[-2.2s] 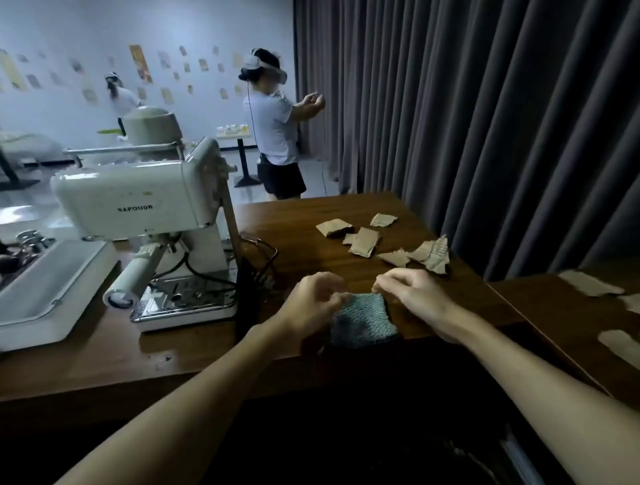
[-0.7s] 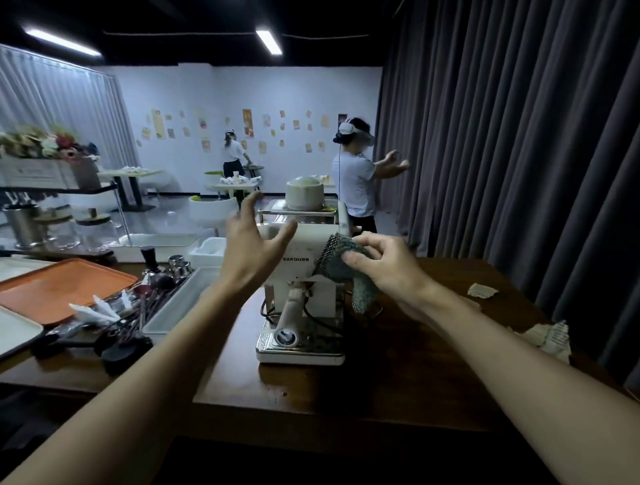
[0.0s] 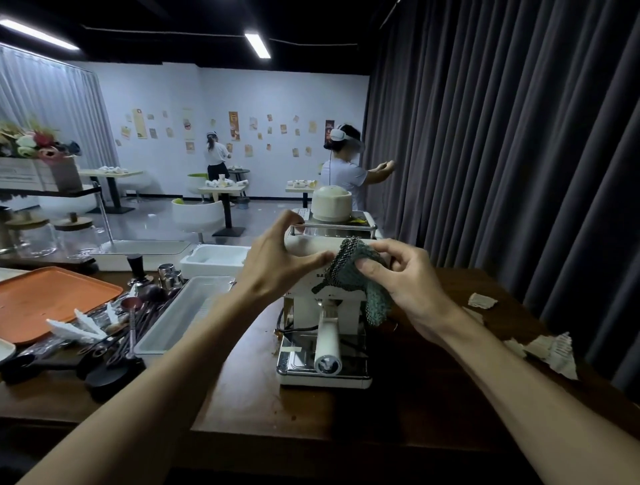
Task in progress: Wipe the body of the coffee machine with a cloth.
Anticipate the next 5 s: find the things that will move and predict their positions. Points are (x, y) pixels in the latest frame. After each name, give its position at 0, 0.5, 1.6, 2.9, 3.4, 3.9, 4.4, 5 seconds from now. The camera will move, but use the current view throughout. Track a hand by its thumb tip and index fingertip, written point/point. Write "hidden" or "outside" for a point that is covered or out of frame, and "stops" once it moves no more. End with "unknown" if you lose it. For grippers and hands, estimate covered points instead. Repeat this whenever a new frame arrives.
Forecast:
green knitted cloth: (357, 274) (428, 284) (392, 272) (376, 273) (360, 276) (357, 281) (420, 300) (415, 309)
white coffee machine: (328, 288) (376, 306) stops
left hand: (336, 253)/(307, 230) (383, 246)/(369, 236) (360, 226)/(378, 232) (348, 231)/(376, 229) (342, 230)/(375, 228) (342, 231)/(375, 231) (359, 258)/(376, 230) (355, 259)/(373, 228)
right hand: (357, 261)/(354, 247) (425, 269)/(424, 257) (402, 291)/(385, 251) (369, 281)/(383, 266) (366, 290)/(357, 268) (354, 291)/(357, 272) (418, 300)/(428, 291) (410, 309)/(421, 302)

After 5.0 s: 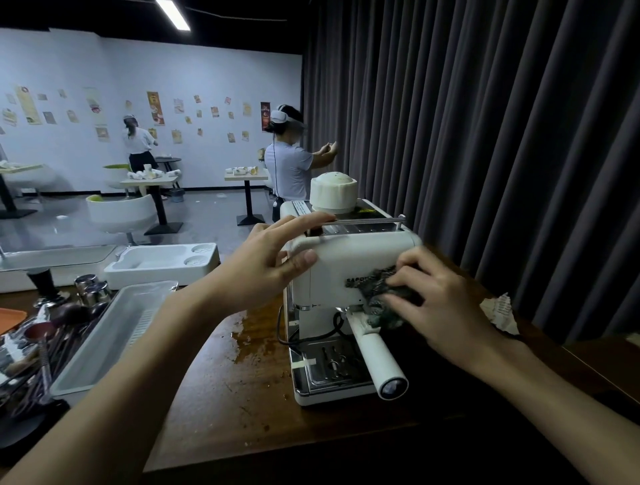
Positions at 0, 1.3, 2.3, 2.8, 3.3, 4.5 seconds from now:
green knitted cloth: (384, 294) (325, 266) (350, 288) (394, 290) (336, 267) (427, 265)
left hand: (320, 249)/(334, 212) (301, 289)/(324, 213) (301, 269)/(328, 212) (314, 258)/(328, 217) (304, 240)/(330, 218) (396, 224)/(364, 225)
right hand: (379, 295)/(389, 286) (335, 265)/(331, 247) (350, 288)/(357, 283) (394, 282)/(400, 281) (345, 267)/(344, 256) (420, 258)/(419, 238)

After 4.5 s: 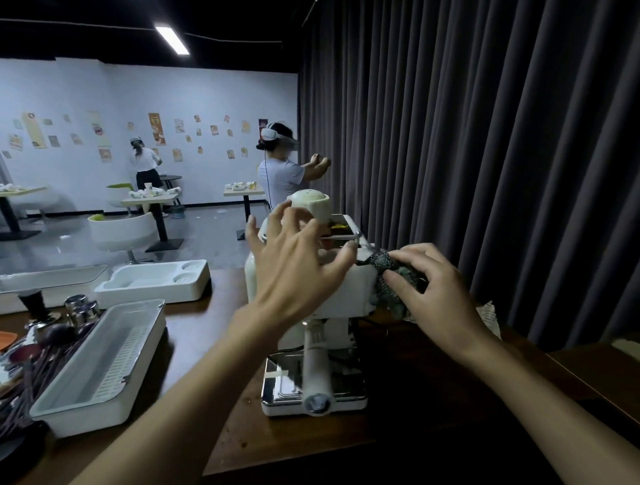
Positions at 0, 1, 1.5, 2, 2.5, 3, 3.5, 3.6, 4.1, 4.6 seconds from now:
green knitted cloth: (392, 278) (323, 267) (304, 283) (281, 266) (264, 296) (281, 302) (301, 281) (311, 267) (316, 258) (353, 256)
left hand: (354, 240)/(331, 241) (285, 233)/(274, 245) (264, 233)/(269, 255) (260, 231)/(268, 241) (255, 230)/(267, 239) (262, 235)/(269, 246) (271, 242)/(263, 247) (268, 241)/(267, 241) (284, 252)/(269, 251) (282, 253)/(269, 250)
right hand: (385, 271)/(385, 251) (317, 274)/(326, 249) (288, 308)/(307, 270) (294, 283)/(280, 253) (261, 301)/(263, 284) (279, 302)/(281, 285) (301, 281)/(304, 270) (310, 266)/(313, 254) (314, 254)/(316, 242) (350, 250)/(355, 232)

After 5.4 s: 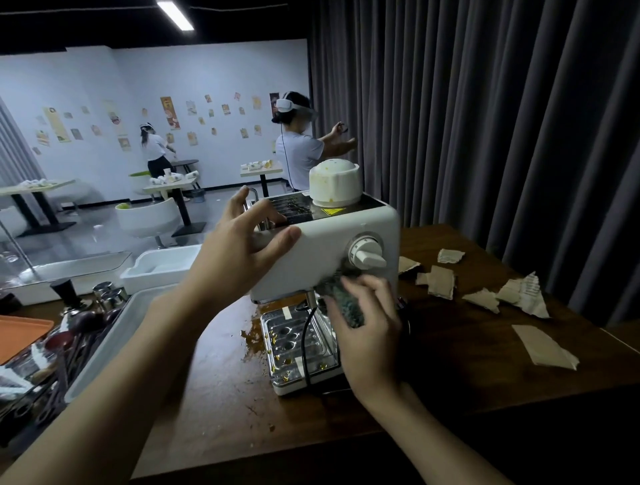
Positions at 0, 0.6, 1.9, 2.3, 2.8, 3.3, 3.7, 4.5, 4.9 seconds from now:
green knitted cloth: (345, 295) (347, 287) (375, 307) (383, 313) (359, 334) (356, 362) (382, 363) (385, 347) (338, 373)
right hand: (330, 298)/(343, 275) (335, 292)/(340, 271) (366, 304)/(377, 291) (378, 307)/(384, 302) (351, 338)/(353, 336) (337, 364)/(349, 351) (370, 360)/(388, 339) (379, 348)/(392, 325) (330, 371)/(345, 358)

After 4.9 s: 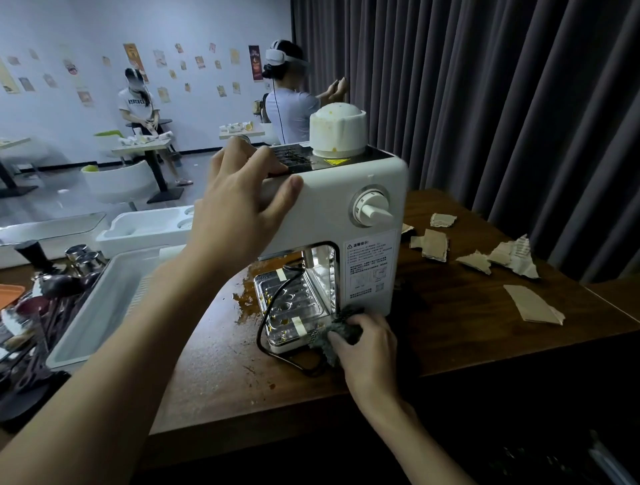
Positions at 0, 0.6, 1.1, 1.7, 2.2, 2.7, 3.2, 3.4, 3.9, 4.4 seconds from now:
green knitted cloth: (337, 332) (306, 342) (322, 341) (298, 347) (376, 313) (363, 314) (371, 307) (374, 302) (367, 293) (371, 278)
right hand: (329, 330)/(344, 317) (302, 347)/(309, 335) (315, 338)/(322, 332) (292, 347)/(303, 330) (363, 317)/(381, 302) (352, 317)/(365, 298) (372, 314)/(379, 290) (374, 304)/(392, 276) (364, 286)/(375, 272) (355, 277)/(377, 260)

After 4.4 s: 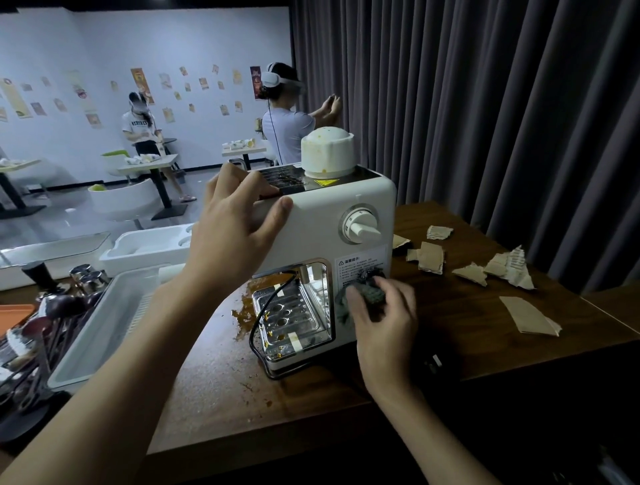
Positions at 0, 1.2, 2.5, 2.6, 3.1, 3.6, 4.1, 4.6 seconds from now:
green knitted cloth: (364, 293) (386, 207) (337, 205) (334, 206) (269, 211) (268, 235) (304, 248) (338, 265)
left hand: (289, 198)/(274, 199) (289, 198)/(274, 198) (251, 191)/(272, 176) (245, 196)/(267, 177) (210, 172)/(258, 167) (214, 175)/(258, 169) (248, 199)/(263, 174) (278, 184)/(258, 187)
right hand: (348, 292)/(370, 275) (377, 209)/(384, 177) (339, 188)/(344, 171) (329, 193)/(336, 172) (273, 244)/(265, 195) (269, 242)/(271, 216) (300, 247)/(309, 231) (338, 270)/(341, 244)

